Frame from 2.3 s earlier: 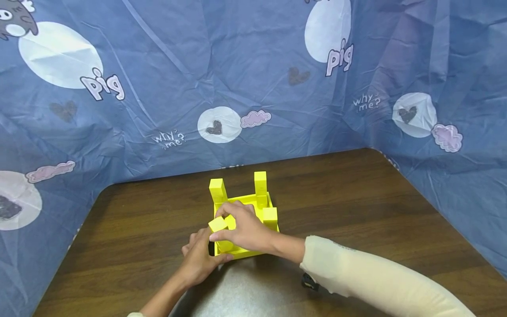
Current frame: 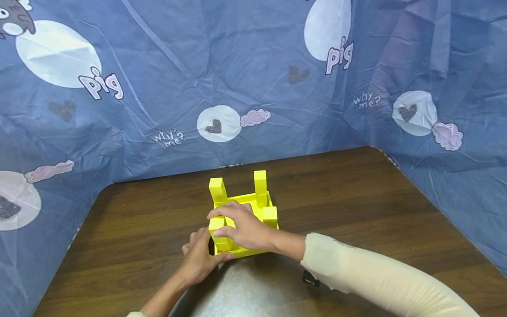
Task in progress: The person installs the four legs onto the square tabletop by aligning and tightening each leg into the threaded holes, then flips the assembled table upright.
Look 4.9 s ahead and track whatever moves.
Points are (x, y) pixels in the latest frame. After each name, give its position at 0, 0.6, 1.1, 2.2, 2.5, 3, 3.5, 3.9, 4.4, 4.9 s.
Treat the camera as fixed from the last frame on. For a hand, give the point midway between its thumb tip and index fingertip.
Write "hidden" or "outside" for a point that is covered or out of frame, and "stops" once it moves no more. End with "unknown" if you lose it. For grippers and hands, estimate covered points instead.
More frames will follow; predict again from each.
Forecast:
yellow table leg: (220, 235) (221, 235) (221, 235) (221, 235) (221, 235) (221, 235) (220, 235) (218, 230) (218, 220) (220, 201)
left hand: (227, 236) (227, 235) (210, 228) (207, 226) (212, 231) (216, 237) (211, 236) (206, 231) (211, 229) (214, 225)
right hand: (211, 223) (209, 217) (220, 198) (276, 200) (275, 214) (270, 221) (271, 221) (271, 218) (277, 218) (294, 212)

